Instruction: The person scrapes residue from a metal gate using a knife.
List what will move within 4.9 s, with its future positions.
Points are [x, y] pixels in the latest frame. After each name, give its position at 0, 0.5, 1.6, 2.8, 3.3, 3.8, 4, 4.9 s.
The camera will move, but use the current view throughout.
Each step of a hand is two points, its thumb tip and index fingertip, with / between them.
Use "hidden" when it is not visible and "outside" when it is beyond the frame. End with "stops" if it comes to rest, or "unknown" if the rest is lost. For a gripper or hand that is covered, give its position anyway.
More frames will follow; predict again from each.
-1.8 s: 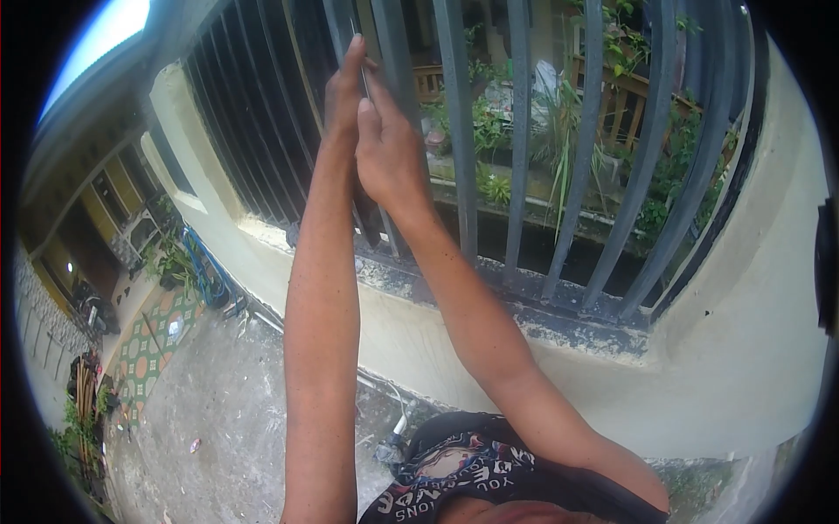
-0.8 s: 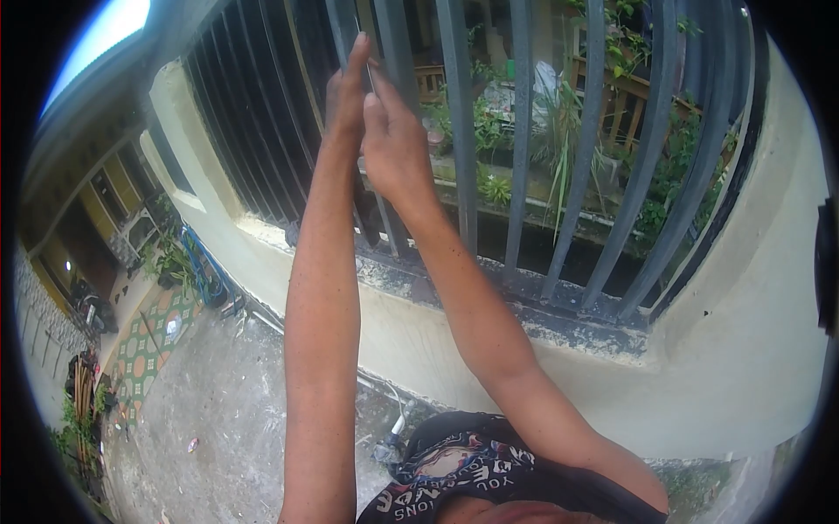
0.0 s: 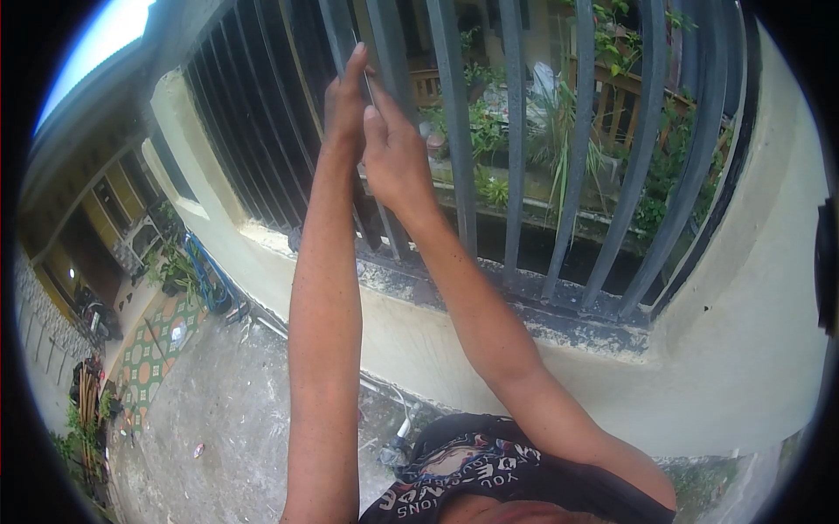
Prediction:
white-handled knife: [368, 89] [366, 92] [360, 54] outside outside outside stops
left hand: [359, 51]/[378, 74] [359, 53]/[377, 75] [315, 58]/[373, 65] [351, 52]/[351, 38] [316, 46]/[355, 42] [337, 50]/[354, 41] [344, 47]/[355, 41] [337, 42]/[349, 36]
right hand: [369, 110]/[373, 84] [371, 114]/[370, 87] [360, 77]/[369, 54] [336, 3]/outside [332, 5]/outside outside stops

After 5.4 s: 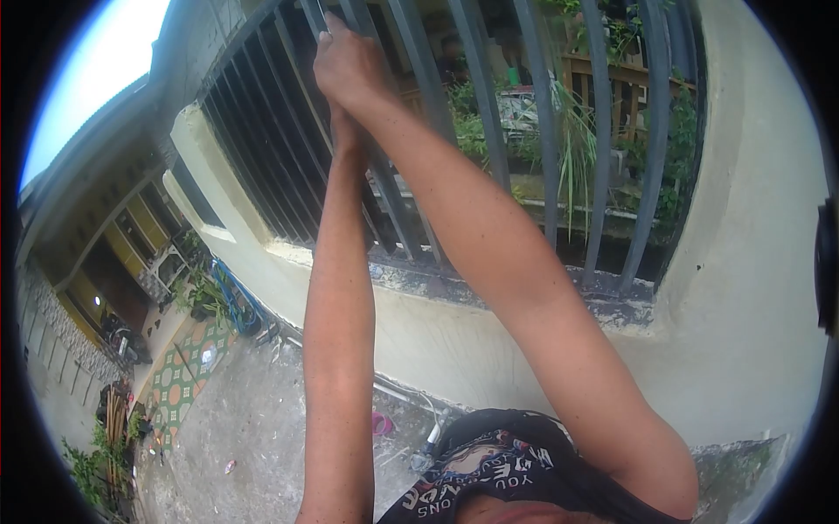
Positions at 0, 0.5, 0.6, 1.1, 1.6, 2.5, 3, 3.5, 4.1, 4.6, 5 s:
left hand: [352, 77]/[351, 69] [353, 81]/[352, 73] [356, 80]/[352, 72] [372, 79]/[355, 66] [346, 75]/[349, 65] [367, 77]/[352, 65] [361, 76]/[350, 66] unknown
right hand: [324, 35]/[332, 15] [326, 37]/[334, 19] [326, 39]/[333, 20] [325, 39]/[333, 20] [328, 38]/[335, 19] [329, 42]/[335, 23] [331, 45]/[336, 28] [331, 49]/[336, 31] [326, 53]/[333, 31] [332, 50]/[340, 32] [326, 43]/[335, 24]

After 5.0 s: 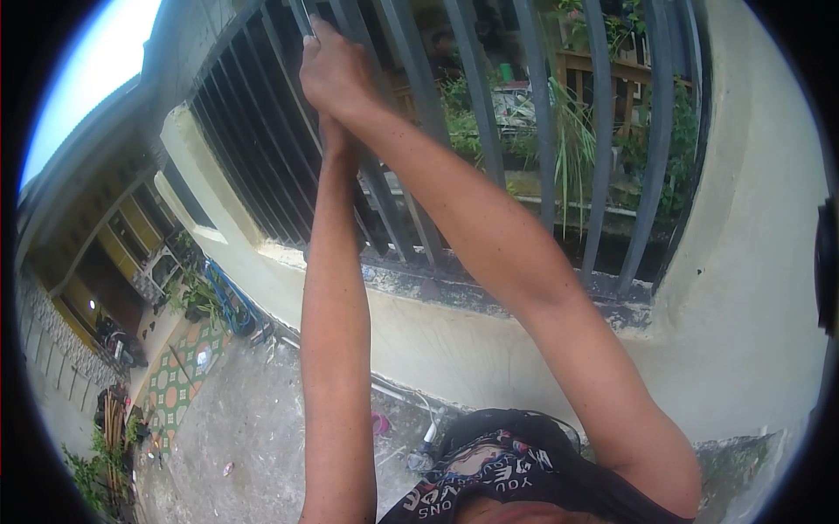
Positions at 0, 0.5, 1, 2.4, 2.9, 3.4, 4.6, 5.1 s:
white-handled knife: [309, 22] [312, 24] [307, 22] [459, 328] [524, 447] hidden hidden hidden
left hand: [356, 75]/[342, 65] [361, 79]/[340, 66] [344, 74]/[348, 64] [333, 84]/[364, 91] [337, 88]/[372, 91] [343, 92]/[361, 102] unknown
right hand: [313, 40]/[322, 20] [313, 41]/[323, 22] [302, 40]/[314, 25] [448, 350]/[472, 322] [504, 457]/[521, 450] [495, 495]/[500, 496] unknown

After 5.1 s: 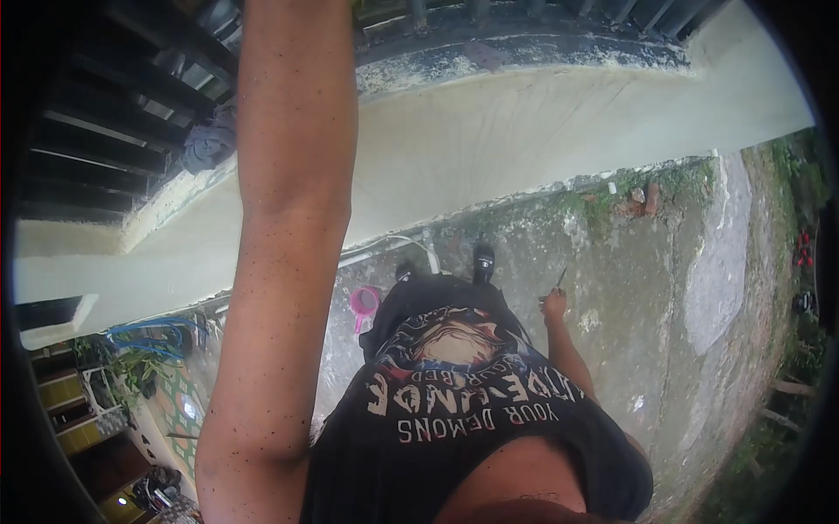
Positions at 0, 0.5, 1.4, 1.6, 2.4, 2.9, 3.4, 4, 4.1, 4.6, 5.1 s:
white-handled knife: hidden hidden hidden [588, 212] hidden outside [436, 129] [413, 63] [422, 58] [415, 79] [419, 88]

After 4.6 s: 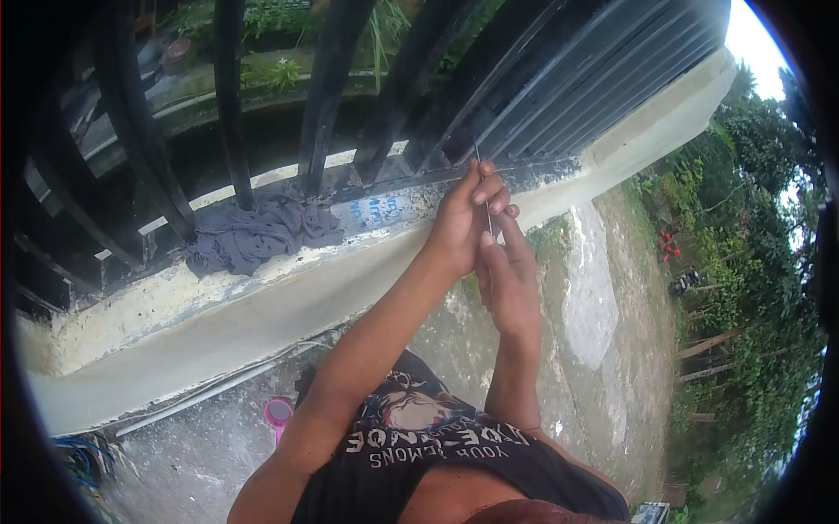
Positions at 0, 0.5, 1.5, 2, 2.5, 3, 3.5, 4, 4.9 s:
white-handled knife: [489, 220] [488, 226] [531, 239] [538, 237] [529, 220] [517, 225] [521, 227] [509, 234] [517, 227]
left hand: [473, 156]/[486, 170] [469, 161]/[483, 176] [487, 170]/[504, 170] [508, 210]/[537, 173] [508, 186]/[524, 166] [498, 189]/[509, 169] [502, 186]/[513, 166] [496, 192]/[503, 172] [504, 185]/[511, 164]
right hand: [487, 232]/[487, 202] [486, 235]/[483, 207] [554, 308]/[543, 221] [523, 232]/[538, 200] [518, 221]/[524, 187] [508, 224]/[508, 190] [513, 223]/[516, 187] [503, 233]/[502, 199] [507, 225]/[510, 188]

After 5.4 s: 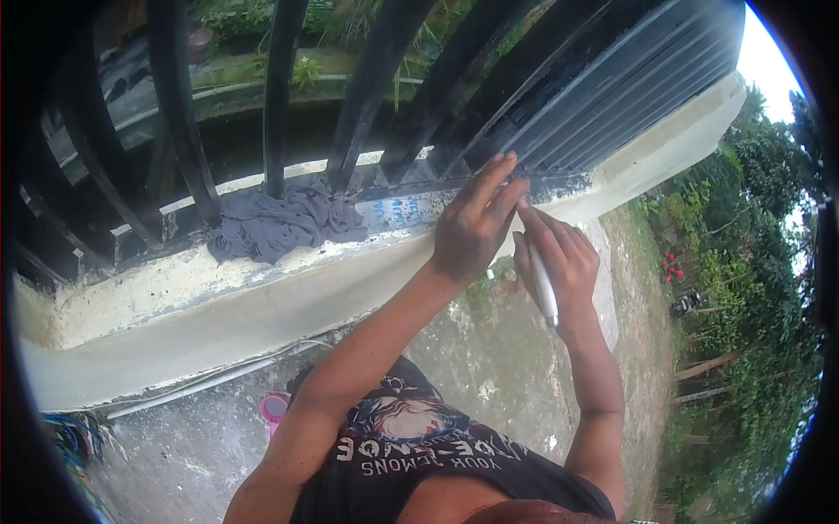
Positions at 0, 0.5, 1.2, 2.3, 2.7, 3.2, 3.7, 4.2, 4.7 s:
white-handled knife: [528, 238] [526, 241] [530, 239] [544, 244] [537, 246] [549, 244] [549, 236] [520, 246] [543, 233]
left hand: [513, 197]/[521, 182] [518, 199]/[523, 185] [513, 197]/[519, 182] [526, 205]/[538, 180] [519, 212]/[528, 188] [524, 209]/[538, 185] [541, 194]/[551, 166] [514, 204]/[518, 177] [531, 191]/[538, 161]
right hand: [517, 236]/[522, 202] [517, 242]/[519, 206] [517, 237]/[517, 201] [529, 235]/[531, 205] [525, 241]/[524, 214] [538, 232]/[535, 212] [538, 234]/[546, 196] [513, 246]/[515, 204] [527, 235]/[532, 193]

